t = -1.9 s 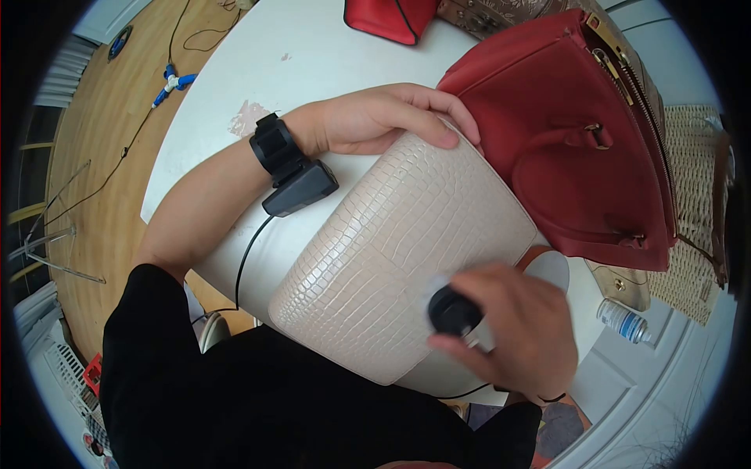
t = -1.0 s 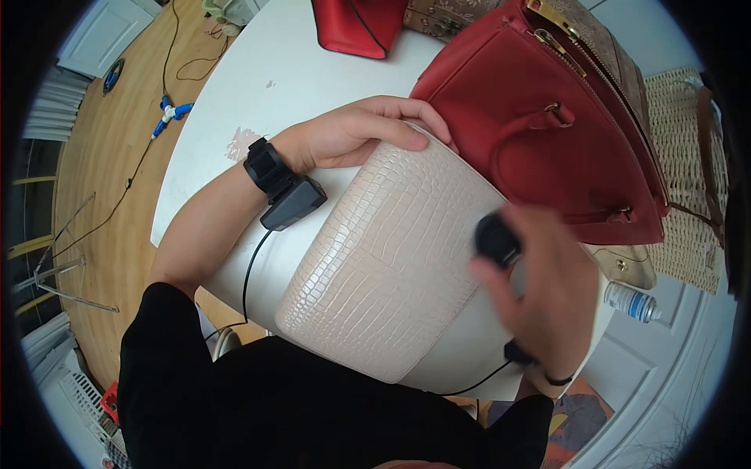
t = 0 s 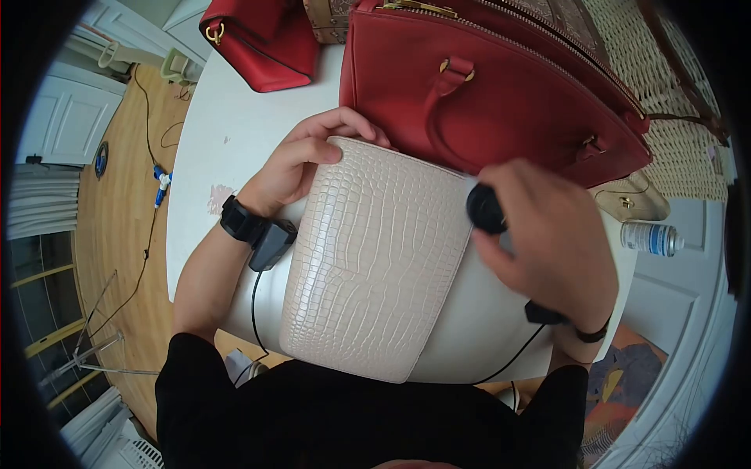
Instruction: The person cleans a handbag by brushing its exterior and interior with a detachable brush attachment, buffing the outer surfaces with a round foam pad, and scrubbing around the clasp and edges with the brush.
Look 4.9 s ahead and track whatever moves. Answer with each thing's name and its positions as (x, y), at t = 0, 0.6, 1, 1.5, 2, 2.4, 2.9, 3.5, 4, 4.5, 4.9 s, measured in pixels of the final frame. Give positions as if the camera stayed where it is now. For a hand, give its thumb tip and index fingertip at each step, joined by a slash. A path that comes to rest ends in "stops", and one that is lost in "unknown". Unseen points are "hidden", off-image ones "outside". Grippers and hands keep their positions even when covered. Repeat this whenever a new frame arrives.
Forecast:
beige crocodile-pattern handbag: (375, 258) (374, 260) (368, 261) (372, 267) (380, 281) (388, 288) stops
black drill brush attachment with white bristles: (486, 208) (423, 283) (468, 212) (446, 216) (424, 240) (429, 225) (420, 246) (380, 333) (416, 311) (423, 264) (370, 344)
left hand: (334, 156)/(373, 135) (349, 142)/(376, 136) (352, 141)/(378, 137) (367, 149)/(385, 152) (362, 168)/(380, 169) (365, 147)/(366, 159) (368, 148)/(369, 154) (375, 148)/(354, 165) (378, 148)/(345, 168) (378, 149)/(344, 168) (384, 177)/(342, 179)
right hand: (492, 234)/(493, 189) (428, 304)/(417, 278) (463, 243)/(459, 209) (424, 238)/(436, 216) (414, 239)/(424, 233) (404, 246)/(415, 228) (401, 264)/(407, 227) (389, 338)/(383, 313) (422, 333)/(399, 291) (418, 307)/(390, 271) (384, 339)/(351, 328)

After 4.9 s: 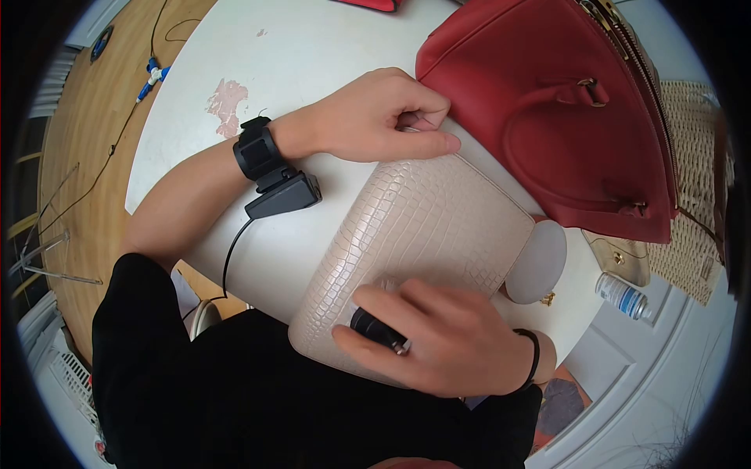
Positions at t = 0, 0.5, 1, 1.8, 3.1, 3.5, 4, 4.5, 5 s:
black drill brush attachment with white bristles: (377, 324) (517, 216) (536, 215) (446, 308) (455, 319) (488, 286) (441, 337) (439, 343) (415, 343)
left hand: (443, 143)/(395, 126) (454, 131)/(398, 125) (448, 135)/(396, 124) (447, 139)/(393, 122) stops
right hand: (391, 319)/(363, 302) (489, 229)/(502, 193) (508, 225)/(520, 191) (427, 332)/(432, 284) (453, 338)/(463, 311) (480, 302)/(501, 273) (437, 368)/(441, 346) (438, 369)/(441, 342) (417, 358)/(408, 333)

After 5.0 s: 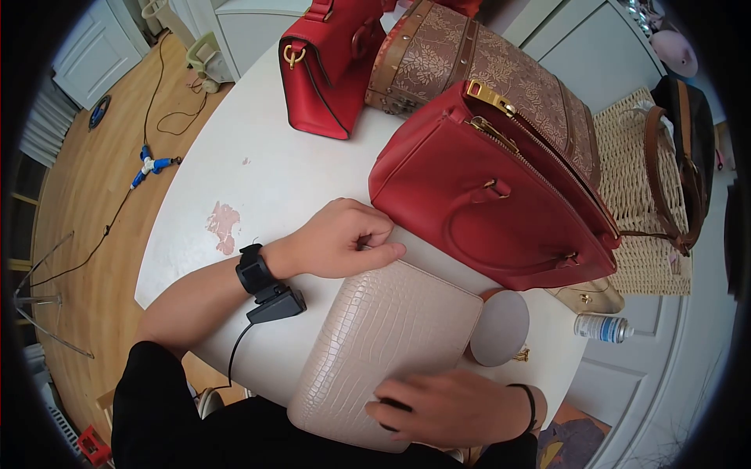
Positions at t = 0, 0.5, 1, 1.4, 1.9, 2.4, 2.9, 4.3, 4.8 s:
beige crocodile-pattern handbag: (383, 352) (382, 352) (386, 353) (384, 352) (384, 350) (364, 319) (404, 343) (410, 328) (410, 328)
black drill brush attachment with white bristles: (393, 409) (395, 401) (436, 354) (485, 303) (450, 353) (462, 324) (466, 297) (457, 284) (459, 285)
left hand: (397, 252)/(353, 245) (398, 252)/(353, 246) (391, 244)/(355, 238) (390, 244)/(351, 237) (392, 234)/(348, 238) (355, 190)/(321, 195) (436, 289)/(468, 251) (445, 261)/(440, 254) (444, 264)/(443, 255)
right hand: (398, 421)/(385, 401) (401, 413)/(380, 387) (438, 376)/(433, 336) (485, 325)/(496, 281) (445, 379)/(452, 336) (450, 328)/(474, 316) (473, 303)/(473, 280) (456, 292)/(466, 267) (457, 292)/(468, 270)

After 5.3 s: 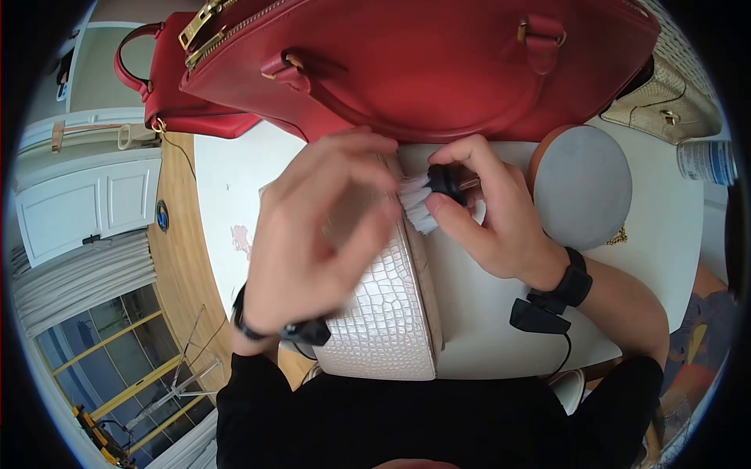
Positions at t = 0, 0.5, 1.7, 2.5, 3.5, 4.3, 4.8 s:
beige crocodile-pattern handbag: (373, 279) (373, 279) (342, 274) (349, 270) (363, 271) (353, 271) (343, 273)
black drill brush attachment with white bristles: (434, 192) (433, 193) (430, 209) (429, 185) (422, 196) (408, 247) (423, 209)
left hand: (384, 203)/(377, 198) (455, 446)/(414, 443) (356, 168)/(314, 190) (365, 169)/(375, 133) (348, 163)/(347, 164) (310, 171)/(316, 171) (278, 179)/(293, 179)
right hand: (428, 204)/(440, 166) (427, 199)/(433, 169) (425, 227)/(431, 179) (420, 204)/(433, 158) (418, 223)/(419, 163) (408, 289)/(388, 235) (414, 224)/(408, 182)

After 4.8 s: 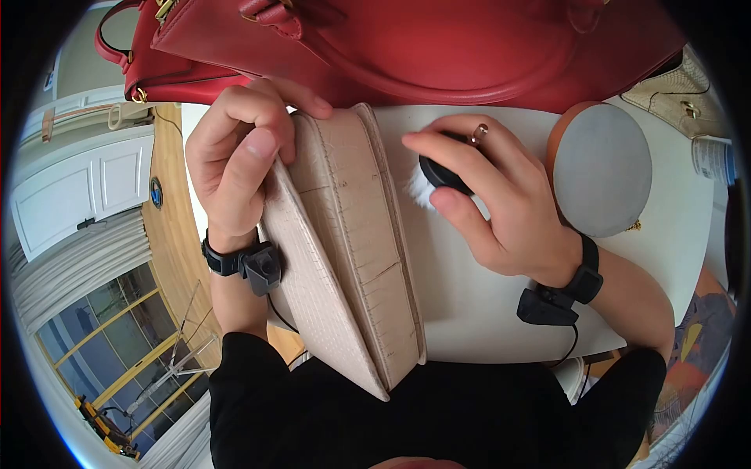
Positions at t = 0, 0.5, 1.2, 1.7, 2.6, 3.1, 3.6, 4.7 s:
black drill brush attachment with white bristles: (437, 176) (449, 184) (454, 221) (464, 234) (446, 225) (439, 241) (453, 243) (436, 238)
left hand: (265, 137)/(284, 138) (269, 128)/(268, 145) (260, 132)/(264, 144) (292, 127)/(293, 138) (356, 126)/(351, 125) (375, 130)/(369, 122) (377, 129)/(373, 121) (377, 129)/(375, 119)
right hand: (425, 192)/(421, 144) (412, 212)/(417, 149) (426, 258)/(441, 179) (443, 266)/(433, 202) (436, 250)/(431, 200) (417, 283)/(417, 210) (428, 280)/(424, 212) (418, 277)/(412, 208)

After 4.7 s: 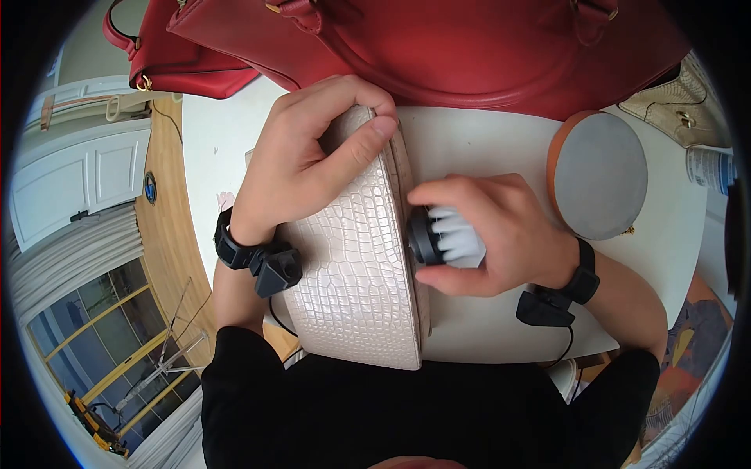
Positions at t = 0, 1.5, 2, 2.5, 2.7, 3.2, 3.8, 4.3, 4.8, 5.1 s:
beige crocodile-pattern handbag: (352, 249) (350, 247) (348, 247) (349, 249) (346, 251) (312, 257) (298, 268) (268, 267) (296, 255) (327, 246)
black drill brush attachment with white bristles: (439, 236) (442, 208) (462, 224) (425, 252) (424, 249) (449, 302) (426, 315) (437, 302) (443, 238) (446, 227)
left hand: (386, 127)/(384, 118) (385, 129)/(383, 117) (316, 110)/(314, 132) (307, 118)/(297, 146) (298, 121)/(292, 147) (235, 131)/(231, 165) (194, 163)/(210, 174) (165, 168)/(185, 179) (163, 125)/(192, 152) (223, 106)/(243, 141)
right hand: (420, 273)/(417, 205) (422, 248)/(432, 169) (442, 244)/(451, 184) (419, 285)/(415, 223) (416, 280)/(413, 220) (424, 297)/(432, 259) (415, 284)/(401, 278) (420, 297)/(421, 256) (413, 260)/(414, 197) (418, 250)/(421, 185)

